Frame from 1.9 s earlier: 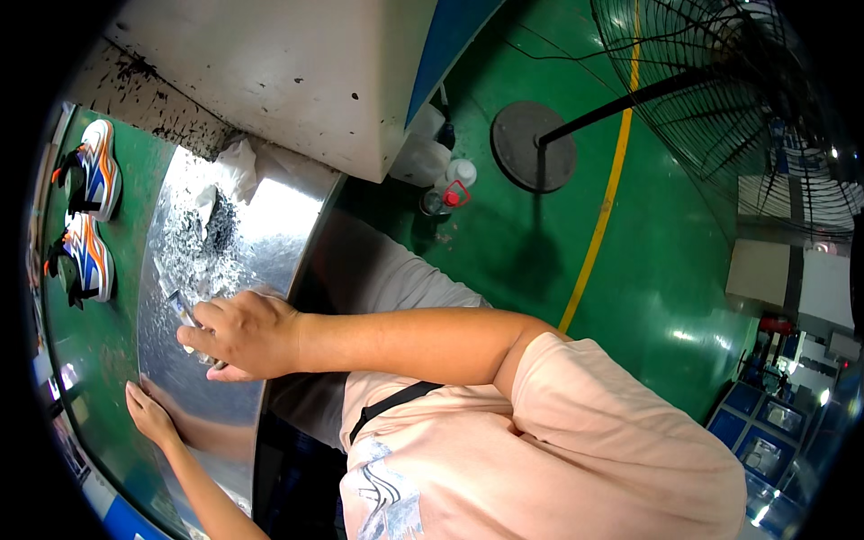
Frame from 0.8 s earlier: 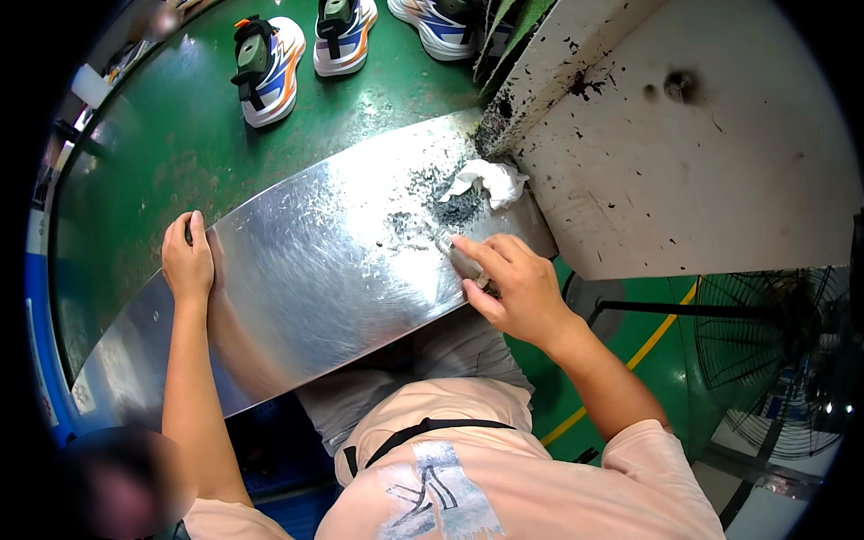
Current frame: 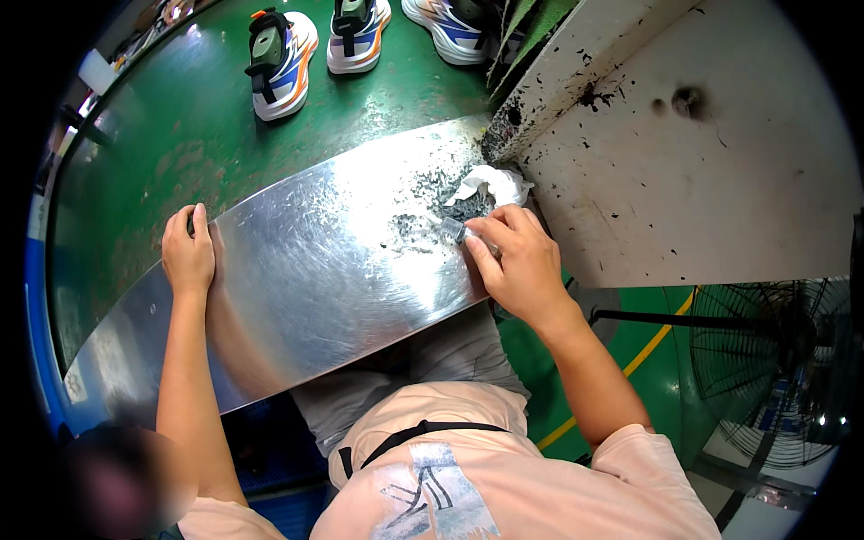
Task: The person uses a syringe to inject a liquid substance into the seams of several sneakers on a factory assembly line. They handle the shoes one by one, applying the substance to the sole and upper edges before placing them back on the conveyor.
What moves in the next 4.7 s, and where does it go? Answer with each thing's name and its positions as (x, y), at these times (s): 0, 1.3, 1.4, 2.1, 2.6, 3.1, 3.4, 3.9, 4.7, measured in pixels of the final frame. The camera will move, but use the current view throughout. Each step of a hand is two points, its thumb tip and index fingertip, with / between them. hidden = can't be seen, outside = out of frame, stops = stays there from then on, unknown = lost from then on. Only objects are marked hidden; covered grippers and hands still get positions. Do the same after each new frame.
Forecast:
clear syringe with taped grip: (466, 236) (406, 363) (413, 361) (414, 352) (410, 352) (413, 356) (415, 357) (396, 340) (451, 239)
right hand: (472, 243)/(474, 230) (404, 373)/(382, 352) (408, 372)/(383, 350) (411, 362)/(388, 340) (400, 364)/(384, 341) (398, 373)/(390, 343) (398, 375)/(394, 342) (405, 347)/(390, 336) (444, 306)/(448, 223)

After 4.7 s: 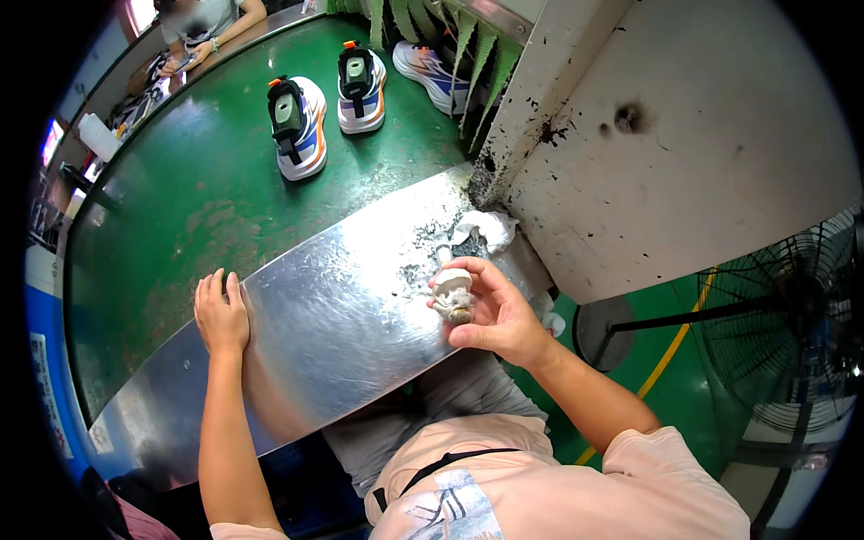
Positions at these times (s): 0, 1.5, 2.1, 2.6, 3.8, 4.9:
clear syringe with taped grip: (450, 281) (429, 262) (442, 260) (462, 238) (471, 238) (476, 275)
right hand: (451, 338)/(446, 268) (423, 317)/(412, 276) (428, 323)/(424, 276) (456, 266)/(459, 253) (467, 274)/(465, 251) (496, 296)/(462, 263)

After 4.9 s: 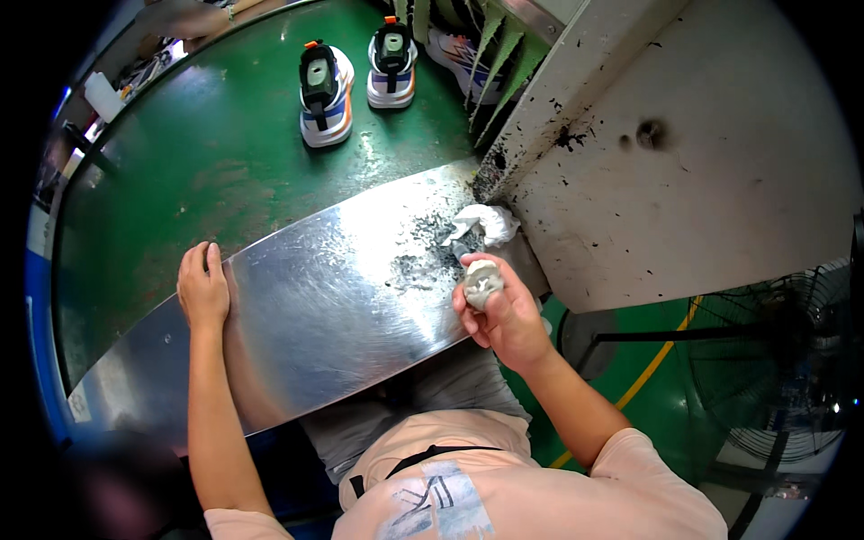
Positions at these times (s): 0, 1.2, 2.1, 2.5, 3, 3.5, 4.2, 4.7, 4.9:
clear syringe with taped grip: (477, 274) (432, 261) (419, 270) (415, 282) (408, 290) stops
left hand: (210, 247)/(204, 245) (174, 270)/(170, 271) (376, 315)/(379, 293) (404, 312)/(405, 300) (399, 313)/(405, 304) (394, 317)/(401, 311) (393, 317)/(392, 308) (393, 318)/(398, 311) (392, 317)/(400, 310)
right hand: (496, 298)/(463, 260) (403, 321)/(422, 261) (418, 314)/(412, 255) (415, 322)/(413, 269) (418, 321)/(417, 256) (417, 319)/(413, 259) stops

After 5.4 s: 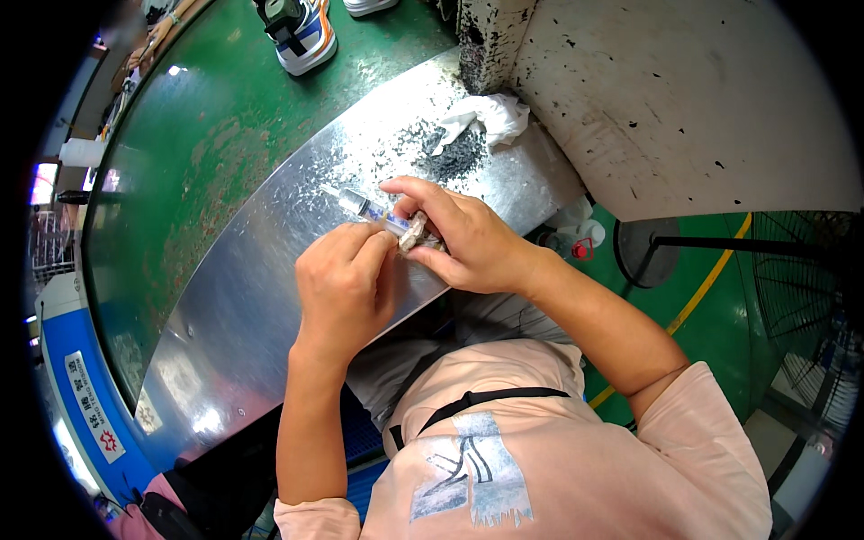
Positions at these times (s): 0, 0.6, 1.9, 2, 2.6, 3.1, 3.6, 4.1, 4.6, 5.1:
clear syringe with taped grip: (391, 221) (392, 224) (390, 221) (389, 223) (391, 222) (392, 211) (394, 217) (402, 204) (441, 172) (500, 164)
left hand: (389, 254)/(391, 242) (389, 250)/(385, 244) (384, 249)/(384, 243) (385, 252)/(386, 241) (391, 252)/(391, 246) (380, 227)/(384, 227) (381, 234)/(388, 237) (373, 232)/(381, 233) (358, 208)/(363, 229) (391, 189)/(387, 215)
right hand: (415, 254)/(388, 184) (418, 248)/(387, 183) (416, 251)/(391, 182) (415, 251)/(390, 182) (416, 249)/(389, 184) (416, 240)/(398, 169) (418, 242)/(396, 167) (420, 238)/(404, 162) (445, 214)/(451, 138) (498, 208)/(511, 139)

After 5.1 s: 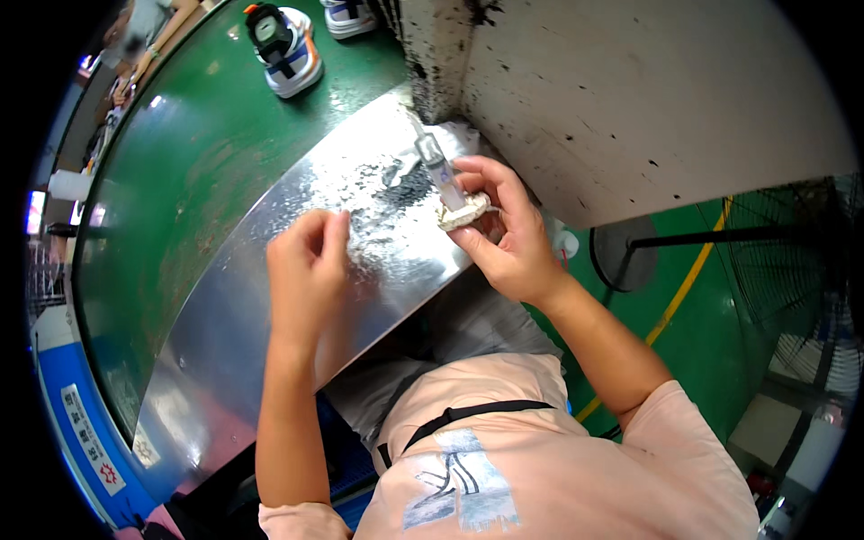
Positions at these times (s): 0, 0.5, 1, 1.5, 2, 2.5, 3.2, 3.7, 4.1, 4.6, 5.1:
clear syringe with taped grip: (450, 189) (455, 207) (422, 251) (399, 241) (402, 252) (395, 264) (396, 261) (386, 264) (384, 269) (403, 254) (396, 253)
left hand: (352, 222)/(350, 246) (509, 316)/(514, 311) (405, 276)/(408, 264) (391, 260)/(390, 255) (393, 269)/(392, 265) (387, 272)/(394, 270) (387, 280)/(391, 274) (378, 279)/(380, 279) (376, 277)/(386, 276) (383, 295)/(385, 283) (391, 307)/(386, 294)
right hand: (452, 231)/(457, 164) (465, 250)/(464, 175) (451, 271)/(422, 204) (427, 260)/(394, 197) (436, 270)/(398, 207) (431, 286)/(394, 216) (435, 276)/(396, 212) (419, 276)/(377, 222) (418, 282)/(380, 220) (422, 293)/(398, 220) (424, 291)/(396, 237)

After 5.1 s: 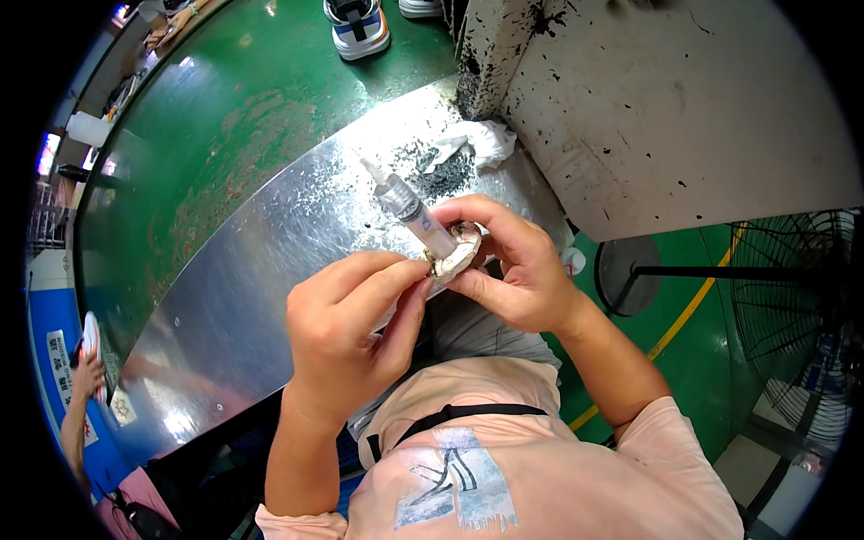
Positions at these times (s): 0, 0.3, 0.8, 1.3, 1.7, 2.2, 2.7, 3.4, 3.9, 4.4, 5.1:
clear syringe with taped grip: (432, 234) (417, 244) (405, 245) (403, 253) (398, 251) (403, 254) (455, 231) (421, 220) (491, 182) (469, 195) (486, 192)
left hand: (419, 286)/(419, 270) (403, 288)/(413, 272) (390, 286)/(394, 273) (386, 292)/(399, 279) (387, 292)/(392, 280) (388, 292)/(389, 290) (335, 347)/(341, 348) (329, 431)/(320, 427) (208, 250)/(191, 231) (215, 236)/(203, 232) (216, 237)/(205, 235)
right hand: (451, 276)/(434, 218) (444, 272)/(419, 225) (434, 277)/(409, 226) (432, 278)/(408, 234) (429, 280)/(398, 233) (430, 297)/(405, 236) (468, 277)/(453, 199) (410, 283)/(412, 221) (561, 173)/(493, 172) (511, 213)/(475, 180) (538, 179)/(492, 180)

